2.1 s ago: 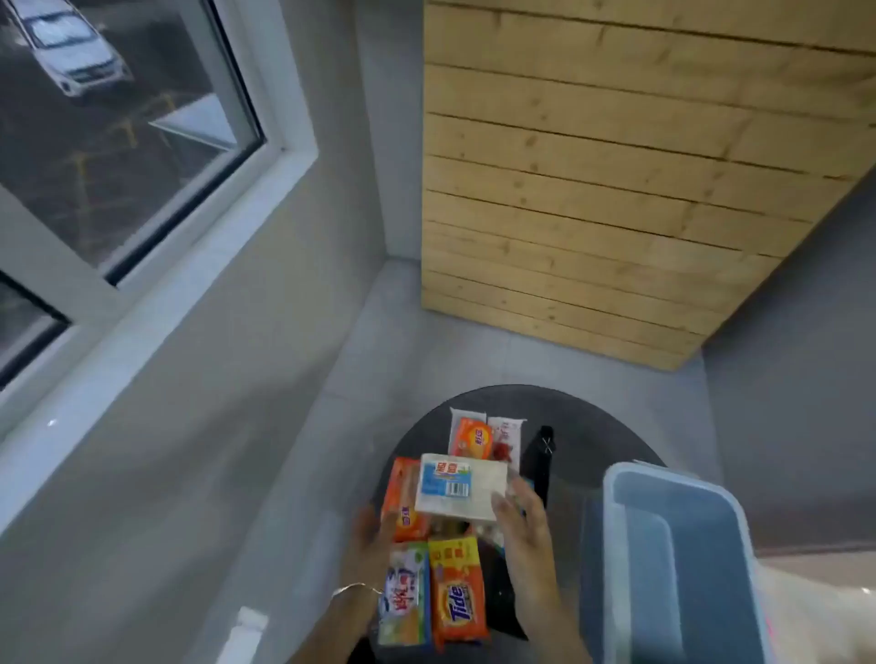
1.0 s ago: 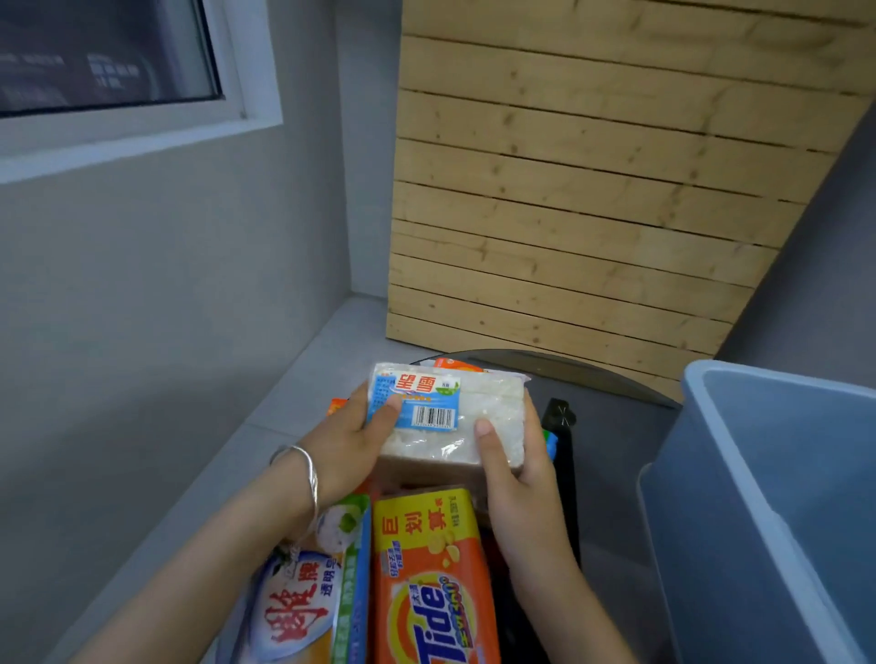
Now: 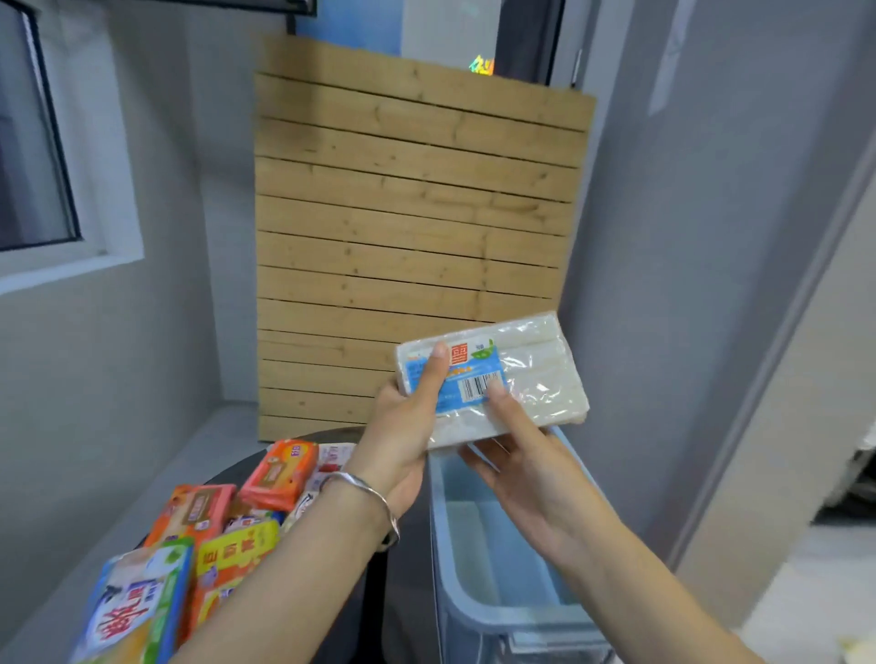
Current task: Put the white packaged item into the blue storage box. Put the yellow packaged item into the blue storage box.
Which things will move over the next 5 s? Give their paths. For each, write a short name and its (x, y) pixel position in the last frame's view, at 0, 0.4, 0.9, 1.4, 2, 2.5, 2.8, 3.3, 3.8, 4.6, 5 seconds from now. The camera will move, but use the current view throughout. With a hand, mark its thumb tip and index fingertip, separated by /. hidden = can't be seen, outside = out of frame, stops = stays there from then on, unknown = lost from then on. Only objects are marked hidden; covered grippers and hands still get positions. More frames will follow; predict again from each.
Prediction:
white soap pack with blue label: (493, 379) (514, 436) (492, 482) (488, 501) (481, 503) (484, 508) (492, 507) stops
orange and yellow Tide soap pack: (230, 575) (230, 575) (230, 575) (230, 575) (230, 575) (230, 575) (230, 575) (230, 575) (243, 605) (236, 612) (335, 503)
left hand: (448, 347)/(463, 364) (435, 394)/(425, 388) (450, 441)/(456, 433) (445, 440)/(451, 433) (448, 450)/(443, 433) (458, 474)/(465, 456) (449, 457)/(447, 443) (211, 503)/(219, 475) (194, 571)/(184, 521) (197, 571)/(187, 524) (258, 463)/(293, 439)
right hand: (488, 393)/(466, 374) (497, 436)/(493, 436) (474, 486)/(481, 494) (471, 495)/(481, 555) (487, 526)/(491, 491) (466, 527)/(452, 472) (474, 499)/(464, 447) (285, 541)/(299, 497) (207, 587)/(237, 593) (186, 608)/(231, 589) (315, 497)/(322, 500)

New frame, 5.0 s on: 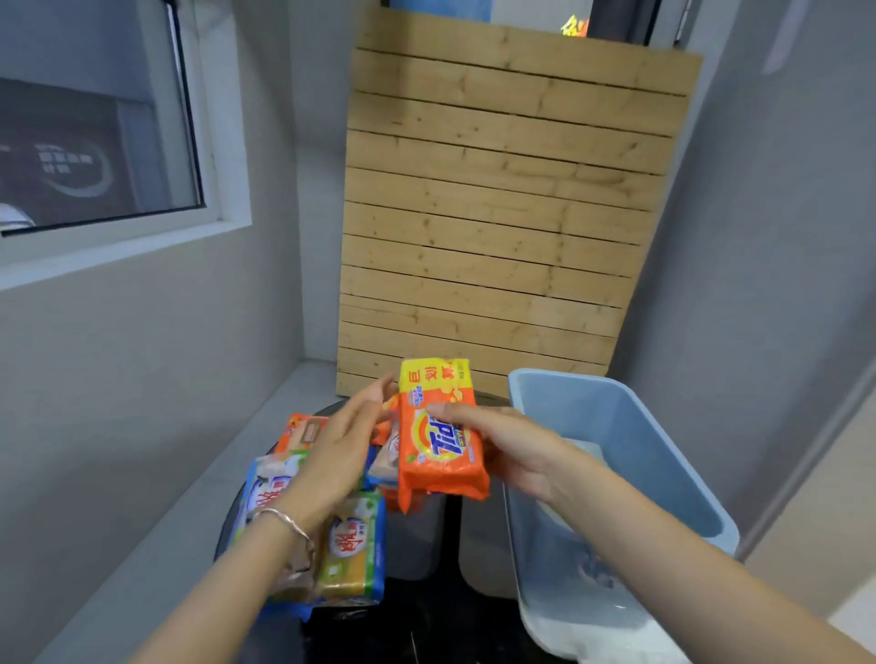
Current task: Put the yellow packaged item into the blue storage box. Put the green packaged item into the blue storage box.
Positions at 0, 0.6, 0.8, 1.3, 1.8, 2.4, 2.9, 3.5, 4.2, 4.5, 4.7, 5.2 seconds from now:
orange and yellow Tide soap pack: (441, 429) (598, 454) (565, 495) (559, 520) (558, 522) (564, 512) stops
green and blue edged yellow soap pack: (276, 496) (276, 496) (276, 496) (276, 496) (276, 496) (276, 496) (280, 509) (350, 417) (613, 415) (616, 469) (624, 480) (615, 527)
left hand: (381, 389)/(405, 375) (526, 400)/(507, 383) (533, 412)/(529, 403) (523, 419)/(534, 418) (527, 417)/(537, 417) (487, 409)/(474, 396) (264, 465)/(256, 457) (334, 407)/(341, 383) (622, 382)/(603, 402) (626, 437)/(609, 451) (631, 449)/(615, 469) (609, 503)/(592, 515)
right hand: (425, 421)/(427, 428) (580, 429)/(579, 414) (547, 480)/(550, 468) (533, 514)/(541, 522) (534, 520)/(539, 523) (554, 411)/(545, 422) (309, 469)/(302, 480) (366, 425)/(365, 394) (643, 403)/(625, 396) (648, 422)/(639, 419) stops

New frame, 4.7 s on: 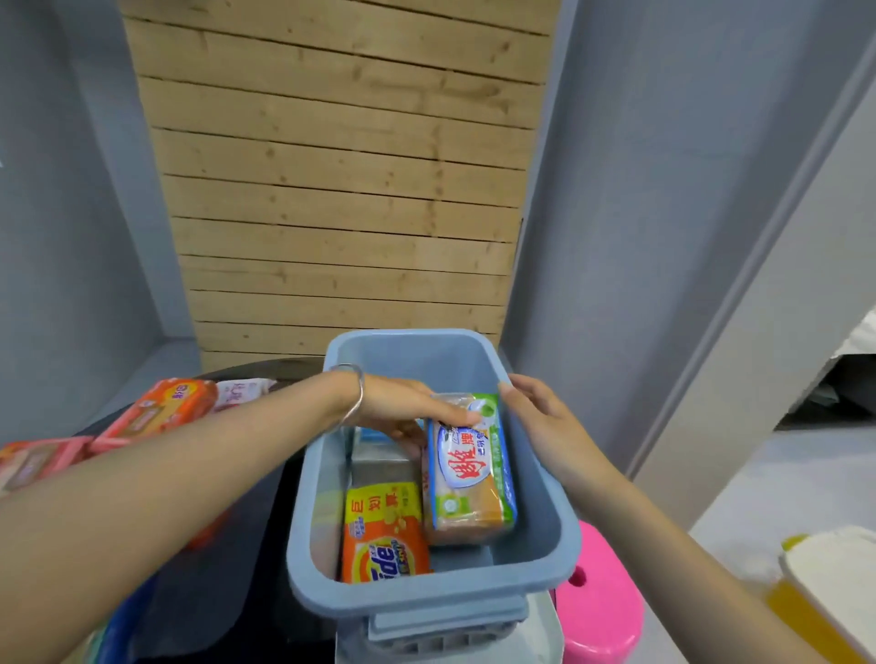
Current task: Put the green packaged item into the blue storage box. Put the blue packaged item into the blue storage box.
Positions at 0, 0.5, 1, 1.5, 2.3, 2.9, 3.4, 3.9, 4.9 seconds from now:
green and blue edged yellow soap pack: (468, 464) (459, 524) (452, 525) stops
blue edged white soap pack: (189, 472) (189, 472) (189, 472) (189, 472) (174, 472) (142, 375) (384, 360) (403, 446) (405, 465)
left hand: (478, 420)/(465, 446) (454, 493)/(444, 504) (457, 471)/(462, 480) (261, 378)/(292, 359) (138, 447)/(171, 474) (133, 345)/(156, 349) (326, 332)/(339, 332) (330, 359)/(331, 342) (339, 370)/(333, 348)
right hand: (500, 384)/(495, 378) (496, 382)/(492, 376) (489, 388)/(486, 382) (353, 353)/(350, 335) (177, 471)/(203, 475) (150, 369)/(177, 349) (400, 358)/(392, 342) (402, 447)/(396, 428) (384, 465)/(401, 462)

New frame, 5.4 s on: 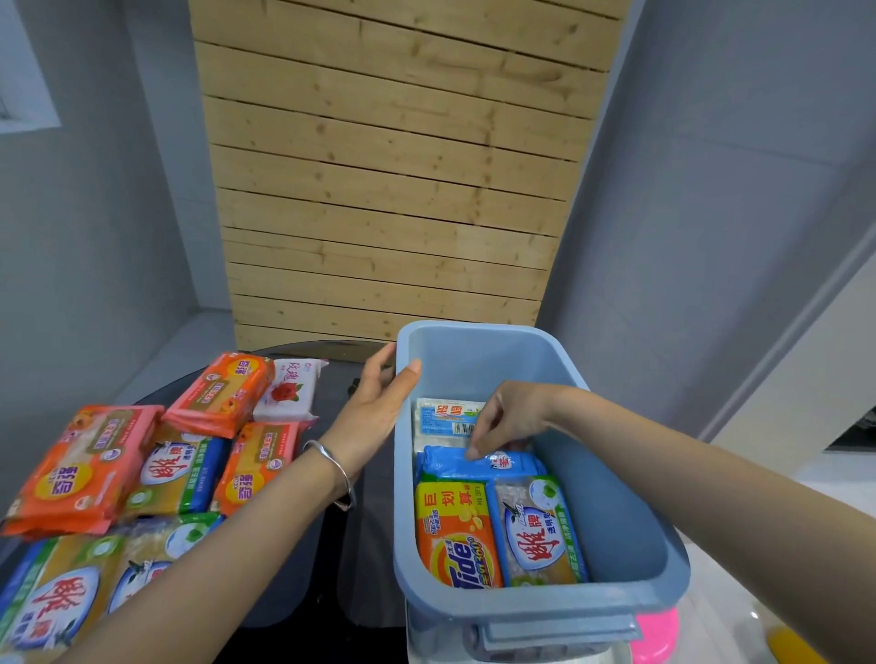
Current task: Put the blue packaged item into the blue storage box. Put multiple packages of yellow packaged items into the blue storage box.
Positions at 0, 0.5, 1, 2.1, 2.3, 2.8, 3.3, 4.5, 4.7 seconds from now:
blue edged white soap pack: (480, 464) (478, 482) (478, 482) (478, 482) (478, 482) hidden hidden hidden hidden
yellow soap twin pack: (99, 591) (99, 591) (99, 591) (103, 560) (223, 455) (512, 452) (538, 498) (512, 523) (509, 517)
left hand: (415, 364)/(404, 339) (354, 387)/(351, 374) (119, 442)/(126, 430) (74, 531)/(46, 438) (198, 409)/(177, 347) (508, 368)/(450, 354) (519, 429)/(504, 424) (492, 482)/(468, 472) (480, 451)/(472, 422)
right hand: (466, 452)/(470, 450) (460, 422)/(461, 421) (187, 460)/(191, 461) (163, 548)/(248, 418) (288, 433)/(340, 331) (563, 418)/(597, 397) (572, 450)/(560, 444) (518, 472)/(514, 460) (513, 451)/(504, 436)

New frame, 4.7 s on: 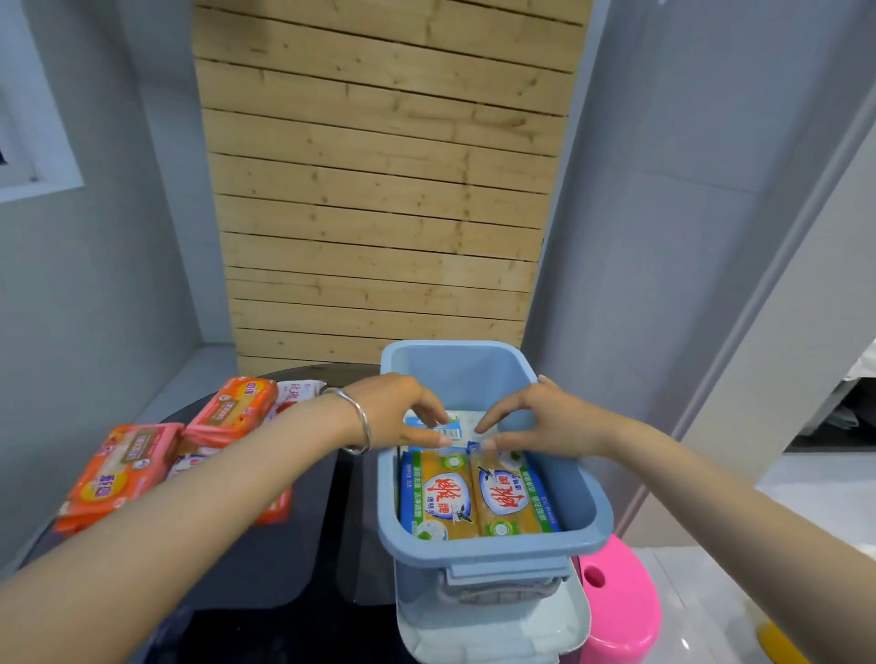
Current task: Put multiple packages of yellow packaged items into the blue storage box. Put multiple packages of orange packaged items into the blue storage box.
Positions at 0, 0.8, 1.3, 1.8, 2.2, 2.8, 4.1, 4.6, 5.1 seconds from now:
large orange soap pack: (120, 470) (118, 473) (130, 489) (159, 530) (202, 581) (248, 499) (528, 464) (520, 476) (521, 476)
single yellow soap pack with green stripe: (192, 463) (192, 463) (192, 463) (172, 499) (154, 533) (188, 451) (447, 467) (443, 480) (443, 482)
left hand: (451, 442)/(447, 422) (133, 477)/(117, 449) (136, 493)/(120, 473) (124, 522)/(137, 508) (155, 538)/(167, 539) (183, 418)/(189, 400) (445, 422)/(434, 409) (447, 449)/(441, 446) (450, 438)/(449, 418)
right hand: (478, 441)/(473, 431) (191, 459)/(217, 449) (176, 492)/(195, 484) (154, 524)/(157, 520) (170, 550)/(202, 542) (224, 448)/(251, 432) (520, 423)/(516, 420) (499, 442)/(501, 430) (495, 446)/(490, 418)

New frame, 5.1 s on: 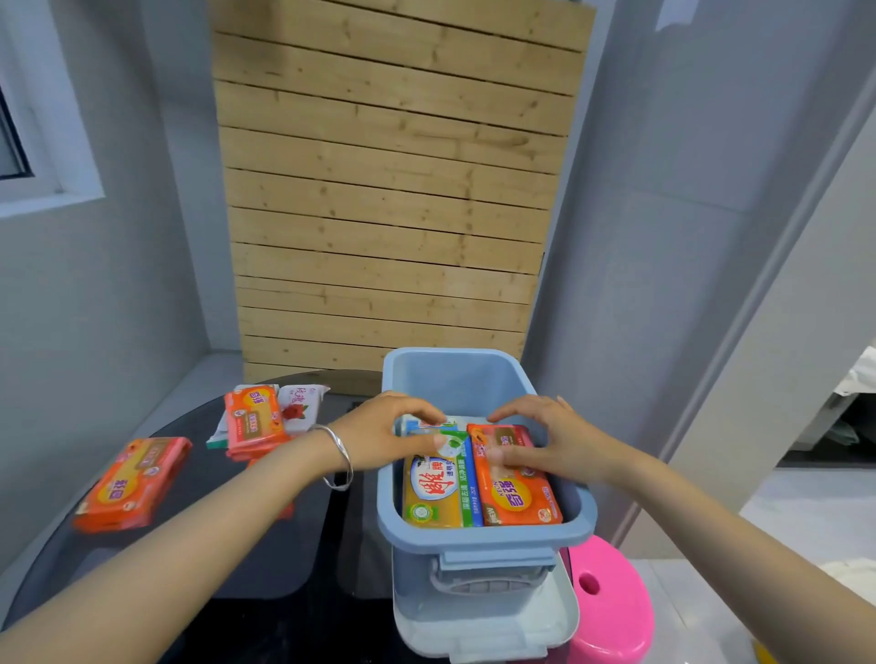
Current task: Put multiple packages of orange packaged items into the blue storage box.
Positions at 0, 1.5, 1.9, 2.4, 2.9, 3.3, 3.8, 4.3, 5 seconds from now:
orange soap pack: (133, 482) (141, 482) (132, 502) (143, 455) (360, 365) (463, 384) (444, 418) (442, 423) (438, 424)
orange soap pack: (255, 419) (238, 416) (154, 455) (165, 405) (373, 330) (462, 358) (447, 395) (444, 399) (438, 399)
left hand: (446, 438)/(446, 420) (115, 459)/(137, 477) (101, 453)/(139, 468) (142, 419)/(146, 398) (344, 313)/(354, 302) (392, 322)/(389, 329) (398, 359)/(408, 368) stops
right hand: (489, 446)/(484, 421) (206, 429)/(263, 392) (149, 448)/(193, 431) (143, 430)/(177, 397) (378, 319)/(381, 338) (459, 353)/(473, 364) (438, 384)/(453, 397) (437, 397)/(453, 358) (441, 425)/(446, 388)

